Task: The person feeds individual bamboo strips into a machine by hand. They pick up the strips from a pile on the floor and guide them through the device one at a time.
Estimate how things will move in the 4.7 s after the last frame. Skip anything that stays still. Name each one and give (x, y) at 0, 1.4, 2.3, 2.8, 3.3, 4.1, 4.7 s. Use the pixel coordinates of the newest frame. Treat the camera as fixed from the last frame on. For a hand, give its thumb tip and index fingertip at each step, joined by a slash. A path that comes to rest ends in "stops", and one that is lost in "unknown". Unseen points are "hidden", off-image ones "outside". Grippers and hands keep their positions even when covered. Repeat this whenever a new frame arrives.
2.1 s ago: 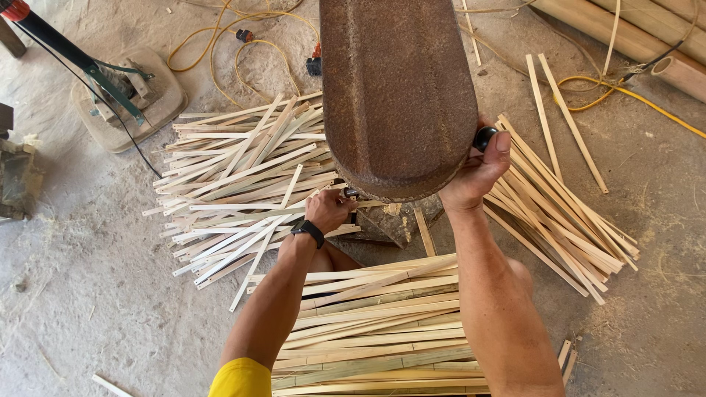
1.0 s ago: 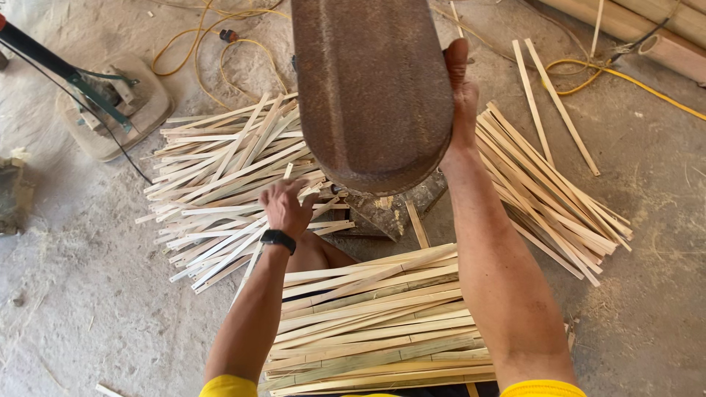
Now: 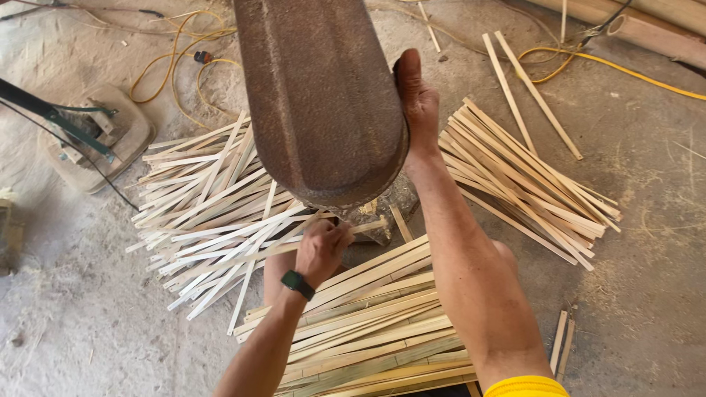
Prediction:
drill press lever with black knob: (400, 68) (408, 75) (425, 107) (430, 126) (432, 138) (404, 64) (403, 62)
bamboo strip: (296, 245) (274, 229) (271, 229) (270, 230) (269, 231) (266, 232) hidden
left hand: (350, 235)/(348, 227) (329, 214)/(321, 217) (330, 214)/(324, 213) (330, 212)/(325, 210) (330, 213)/(325, 211) (330, 214)/(323, 214) (381, 255)/(381, 252)
right hand: (414, 69)/(384, 109) (420, 78)/(392, 114) (442, 111)/(412, 130) (448, 122)/(414, 125) (446, 138)/(423, 153) (415, 64)/(387, 105) (417, 66)/(375, 92)

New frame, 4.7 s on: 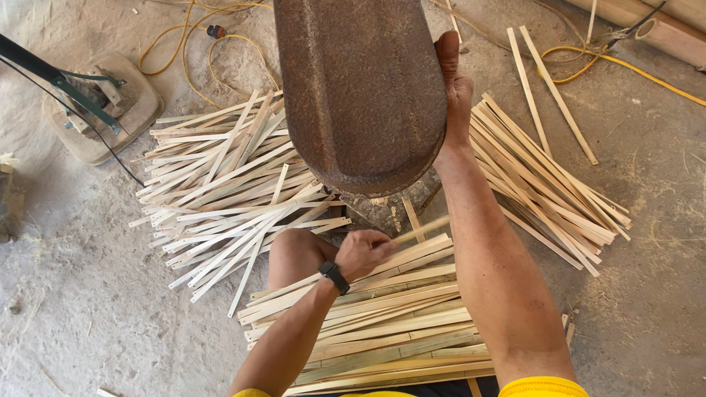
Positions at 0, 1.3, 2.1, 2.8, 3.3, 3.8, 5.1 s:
drill press lever with black knob: (440, 49) (452, 78) (461, 132) (436, 52) (435, 50) (440, 53) (459, 133)
bamboo strip: (351, 258) (274, 214) (278, 211) (267, 211) hidden hidden hidden
bamboo strip: hidden hidden hidden hidden (347, 268) (272, 221) (274, 218)
left hand: (392, 247)/(392, 244) (336, 203)/(332, 202) (347, 199)/(337, 200) (331, 195)/(323, 199) (393, 251)/(393, 246) (335, 207)/(333, 202) (340, 201)/(334, 201)
right hand: (454, 54)/(407, 79) (468, 83)/(433, 113) (476, 132)/(440, 139) (448, 49)/(411, 89) (448, 55)/(406, 86) (451, 58)/(406, 91) (475, 134)/(447, 121)

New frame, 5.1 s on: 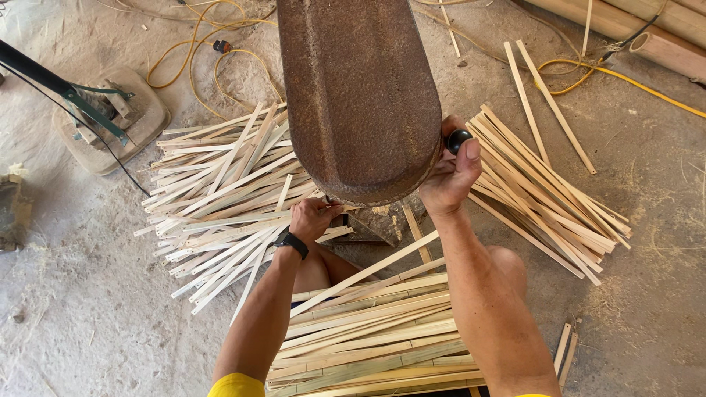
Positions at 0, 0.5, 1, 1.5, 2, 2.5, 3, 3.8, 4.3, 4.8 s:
drill press lever with black knob: (458, 141) (460, 140) (437, 65) (438, 63) (440, 64) (453, 92) (460, 137) (459, 132) (431, 61) (436, 63)
bamboo strip: (276, 224) (275, 224) (251, 236) hidden hidden hidden hidden hidden hidden hidden
bamboo strip: (355, 278) (355, 278) (355, 278) (315, 248) (272, 230) (275, 229) (276, 230) (274, 228) hidden hidden
bamboo strip: hidden hidden hidden (362, 291) (362, 291) (362, 291) (362, 291) (362, 291) (362, 291) (361, 273)
left hand: (340, 208)/(335, 207) (341, 209)/(333, 209) (320, 203)/(321, 198) (358, 235)/(362, 232) (339, 210)/(336, 206) (341, 211)/(339, 205) (341, 212)/(339, 206) (340, 212)/(339, 205) (313, 202)/(307, 191) (383, 264)/(386, 258)
right hand: (474, 142)/(446, 129) (470, 145)/(441, 153) (449, 67)/(408, 101) (447, 69)/(403, 91) (450, 69)/(405, 93) (469, 100)/(429, 124) (473, 142)/(442, 138) (465, 138)/(440, 136) (440, 60)/(400, 90) (447, 63)/(406, 89)

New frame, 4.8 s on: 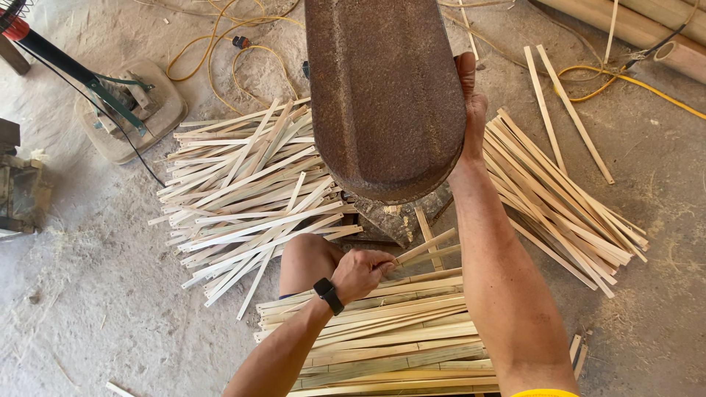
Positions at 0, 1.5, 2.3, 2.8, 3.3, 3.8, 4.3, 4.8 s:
drill press lever with black knob: (459, 65) (465, 77) (481, 139) (481, 161) (477, 127) (450, 58) stops
bamboo strip: (370, 272) (276, 215) (285, 218) (287, 217) (284, 220) hidden hidden hidden
greenish bamboo strip: hidden (366, 274) (366, 274) (366, 274) (366, 274) (366, 274) (358, 265) (295, 219)
left hand: (392, 264)/(395, 259) (337, 212)/(335, 205) (356, 206)/(347, 209) (358, 208)/(343, 212) (356, 208)/(340, 214) (313, 200)/(305, 183) (384, 259)/(388, 256) (343, 215)/(340, 211)
right hand: (470, 66)/(426, 90) (479, 85)/(431, 106) (495, 147)/(462, 129) (493, 171)/(459, 162) (479, 130)/(456, 119) (456, 54)/(432, 62) stops

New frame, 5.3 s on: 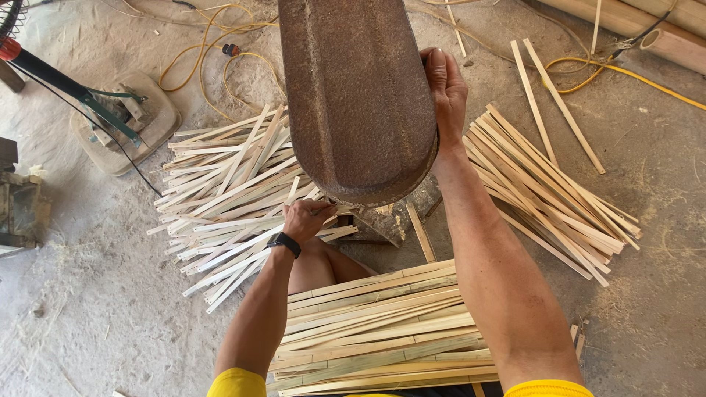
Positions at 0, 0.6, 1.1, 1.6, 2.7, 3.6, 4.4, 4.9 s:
drill press lever with black knob: (428, 60) (448, 122) (450, 147) (448, 168) (452, 68) (437, 62) (433, 64) (451, 130)
greenish bamboo strip: (270, 221) (273, 221) (286, 224) (285, 229) hidden hidden hidden hidden
bamboo strip: hidden hidden hidden hidden hidden (297, 237) (269, 229) (272, 233)
left hand: (335, 210)/(330, 208) (337, 206)/(331, 206) (348, 202)/(338, 209) (348, 202)/(340, 208) (373, 255)/(370, 249) (331, 227)/(332, 219) (324, 211)/(322, 206) (338, 208)/(333, 205)
right hand: (436, 57)/(413, 65) (459, 129)/(436, 116) (449, 155)/(443, 139) (447, 180)/(443, 159) (420, 71)/(411, 66) (447, 68)/(418, 72) (444, 69)/(415, 75) (461, 140)/(442, 123)

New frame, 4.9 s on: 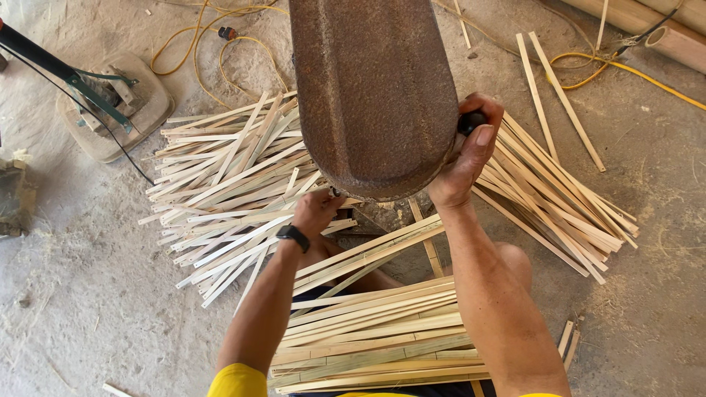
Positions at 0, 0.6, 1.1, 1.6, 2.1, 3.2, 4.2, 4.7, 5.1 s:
drill press lever with black knob: (472, 122) (474, 143) (467, 104) (458, 51) (460, 54) (472, 116) (449, 51) stops
bamboo strip: hidden hidden hidden hidden (301, 213) (281, 210) (278, 211) hidden hidden
bamboo strip: hidden hidden hidden hidden hidden hidden hidden (346, 249) (282, 217)
left hand: (343, 200)/(338, 198) (355, 197)/(343, 198) (354, 197)/(341, 199) (375, 214)/(375, 209) (343, 212)/(348, 205) (343, 202)/(344, 197) (335, 199)/(338, 195) (382, 236)/(384, 232) (333, 208)/(327, 204)
right hand: (484, 133)/(461, 116) (479, 154)/(467, 138) (467, 114)/(451, 103) (467, 57)/(437, 64) (467, 64)/(437, 72) (483, 125)/(456, 121) (463, 45)/(423, 74) (459, 52)/(418, 79) (460, 53)/(421, 85)

